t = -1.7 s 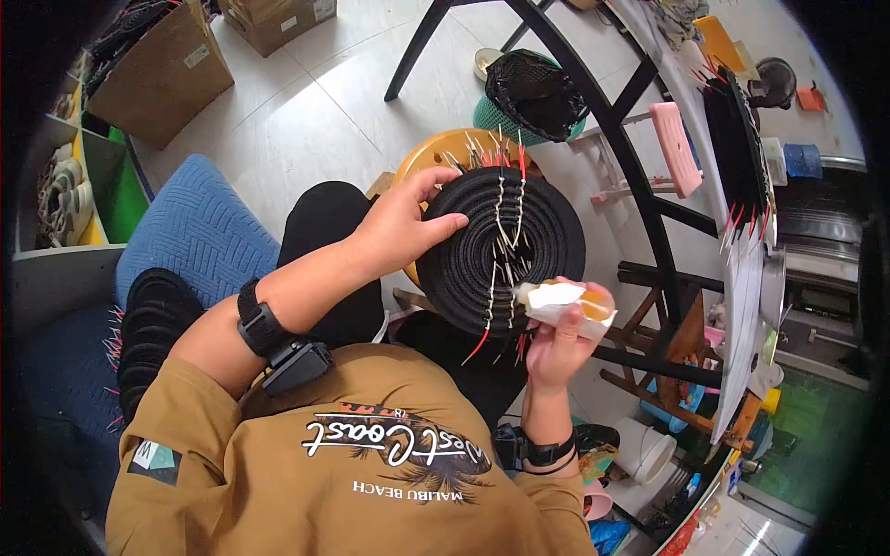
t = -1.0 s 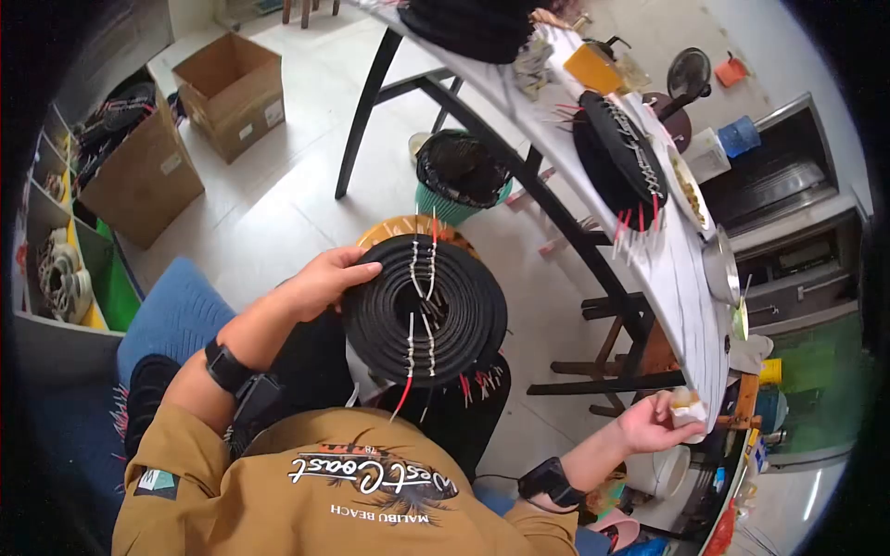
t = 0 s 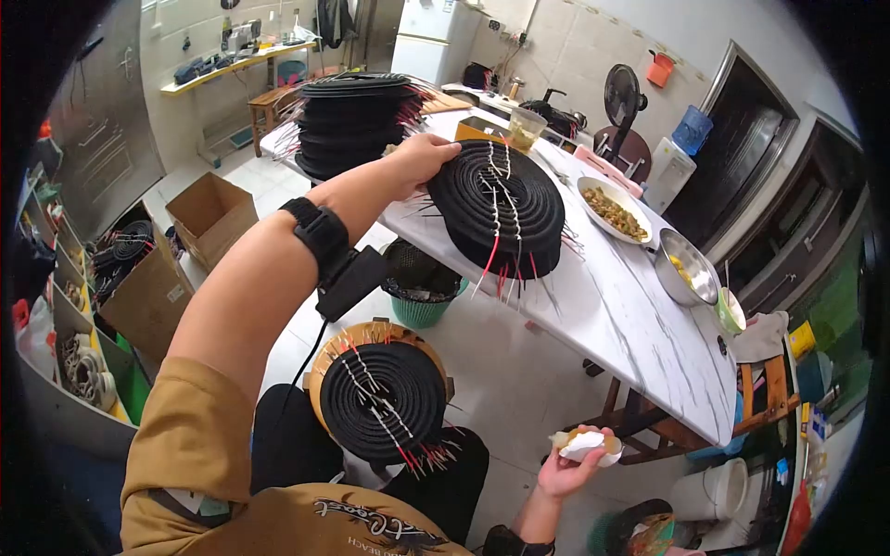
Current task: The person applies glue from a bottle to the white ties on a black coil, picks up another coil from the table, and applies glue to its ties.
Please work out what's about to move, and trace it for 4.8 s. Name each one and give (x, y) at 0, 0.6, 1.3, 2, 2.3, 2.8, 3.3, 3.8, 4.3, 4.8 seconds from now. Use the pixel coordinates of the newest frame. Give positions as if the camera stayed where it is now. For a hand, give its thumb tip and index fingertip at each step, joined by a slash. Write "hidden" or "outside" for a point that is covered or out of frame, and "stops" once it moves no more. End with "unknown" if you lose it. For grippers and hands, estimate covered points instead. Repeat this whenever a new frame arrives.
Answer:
glue bottle wrapped in white paper: (587, 446) (588, 444) (518, 425) (389, 355) (387, 351) (429, 368) (448, 370) (422, 398) (423, 409) (404, 367)
black coil with white ties: (382, 400) (382, 400) (382, 400) (373, 401) (367, 399) (377, 400) (385, 401) (362, 392) (359, 404) (355, 405)
left hand: (460, 149)/(461, 155) (466, 158)/(452, 152) (355, 327)/(356, 319) (335, 405)/(320, 367) (329, 399)/(322, 366) (341, 411)/(314, 374) (339, 393)/(335, 389) (336, 368)/(327, 345) (331, 387)/(317, 349) (317, 384)/(310, 359)
right hand: (606, 454)/(607, 430) (606, 449)/(604, 428) (533, 425)/(535, 403) (383, 346)/(403, 332) (381, 343)/(400, 329) (432, 359)/(442, 347) (455, 365)/(461, 351) (432, 391)/(433, 379) (428, 400)/(434, 387) (401, 357)/(418, 344)

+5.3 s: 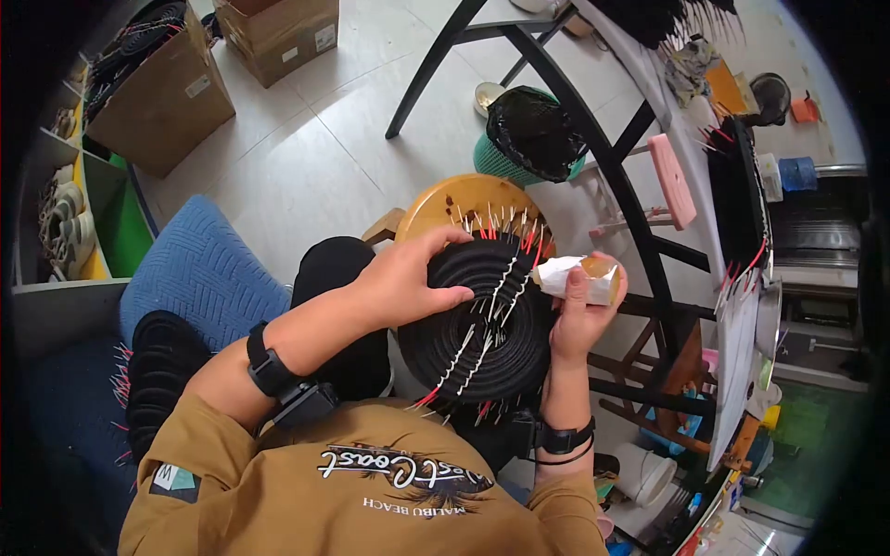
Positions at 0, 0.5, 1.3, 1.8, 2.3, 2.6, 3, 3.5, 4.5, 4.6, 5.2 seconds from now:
glue bottle wrapped in white paper: (578, 279) (574, 279) (574, 283) (570, 280) (573, 285) (579, 293) (568, 293) (570, 297) (570, 298) (573, 302) (565, 304)
right hand: (571, 269)/(598, 255) (566, 269)/(593, 256) (565, 272)/(592, 260) (562, 272)/(591, 260) (566, 275)/(595, 263) (579, 284)/(603, 270) (558, 288)/(587, 271) (558, 290)/(590, 275) (558, 292)/(590, 277) (566, 292)/(597, 279) (557, 297)/(589, 281)

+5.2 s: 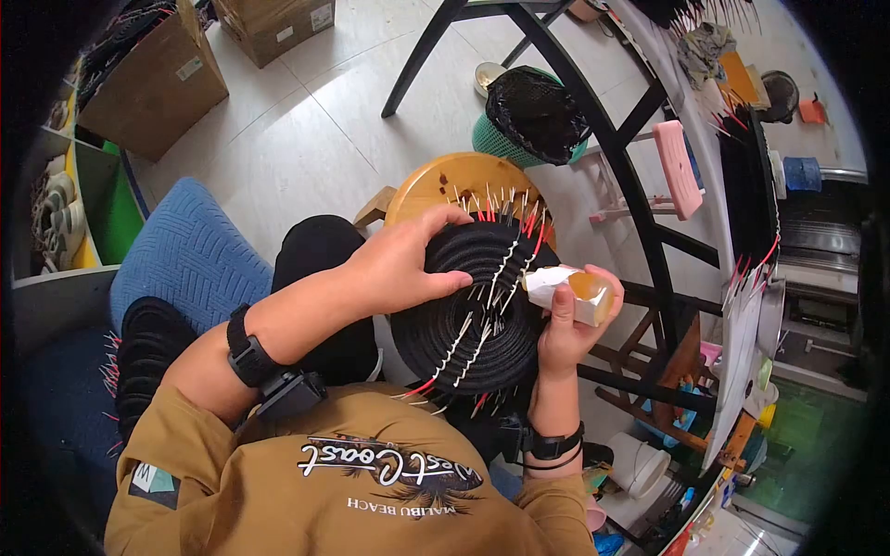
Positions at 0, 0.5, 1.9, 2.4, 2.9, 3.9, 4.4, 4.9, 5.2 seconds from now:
glue bottle wrapped in white paper: (567, 293) (572, 296) (564, 302) (567, 307) (565, 303) (547, 287) (546, 289) (549, 292) (559, 289)
right hand: (559, 285)/(594, 269) (556, 292)/(593, 273) (545, 300)/(585, 279) (551, 303)/(588, 281) (552, 299)/(588, 278) (538, 280)/(575, 259) (536, 283)/(578, 260) (537, 285)/(577, 264) (551, 282)/(586, 262)

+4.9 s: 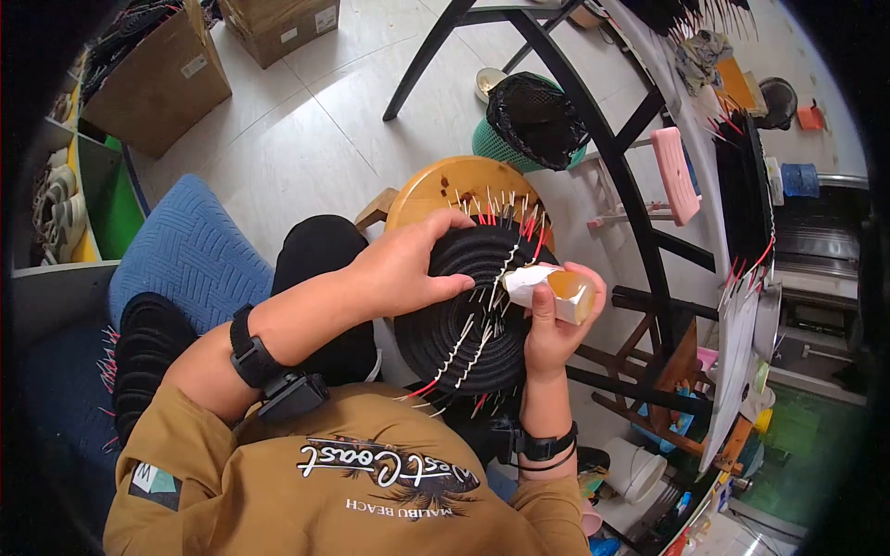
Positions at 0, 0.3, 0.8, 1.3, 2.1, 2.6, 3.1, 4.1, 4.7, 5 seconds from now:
glue bottle wrapped in white paper: (549, 292) (559, 289) (551, 282) (556, 284) (565, 282) (555, 275) (556, 273) (559, 278) (561, 276) (580, 271)
right hand: (537, 285)/(576, 265) (552, 282)/(585, 263) (539, 275)/(577, 256) (545, 276)/(582, 259) (554, 273)/(585, 258) (546, 267)/(581, 252) (548, 266)/(583, 252) (543, 272)/(579, 255) (560, 264)/(586, 250) (590, 260)/(598, 247)

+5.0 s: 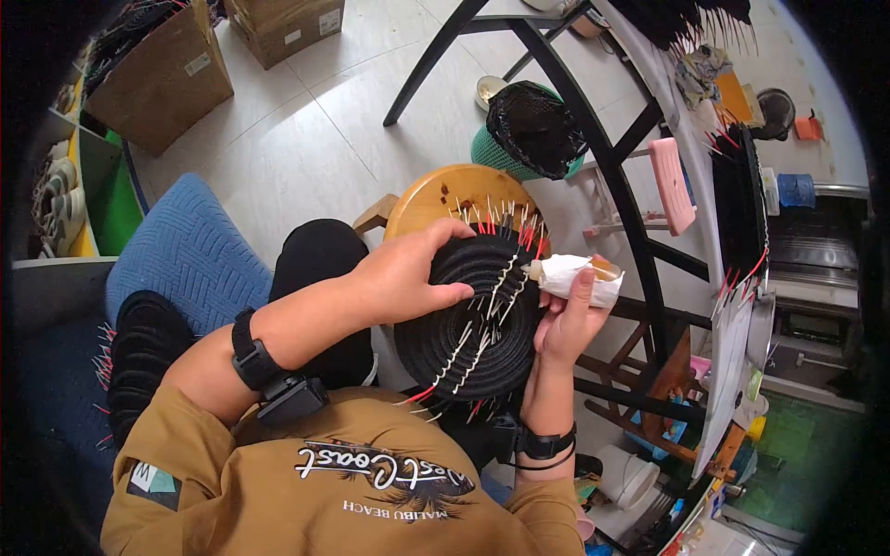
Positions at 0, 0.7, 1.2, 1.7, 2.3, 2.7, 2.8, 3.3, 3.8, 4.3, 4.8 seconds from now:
glue bottle wrapped in white paper: (577, 279) (560, 275) (558, 275) (559, 277) (555, 274) (559, 279) (560, 280) (567, 271) (617, 297) (609, 370) (527, 374)
right hand: (587, 269)/(595, 257) (551, 266)/(583, 253) (552, 265)/(585, 251) (547, 269)/(581, 256) (548, 266)/(582, 252) (543, 271)/(579, 256) (542, 272)/(579, 257) (572, 258)/(581, 247) (655, 299)/(635, 269) (637, 383)/(636, 346) (516, 383)/(552, 349)

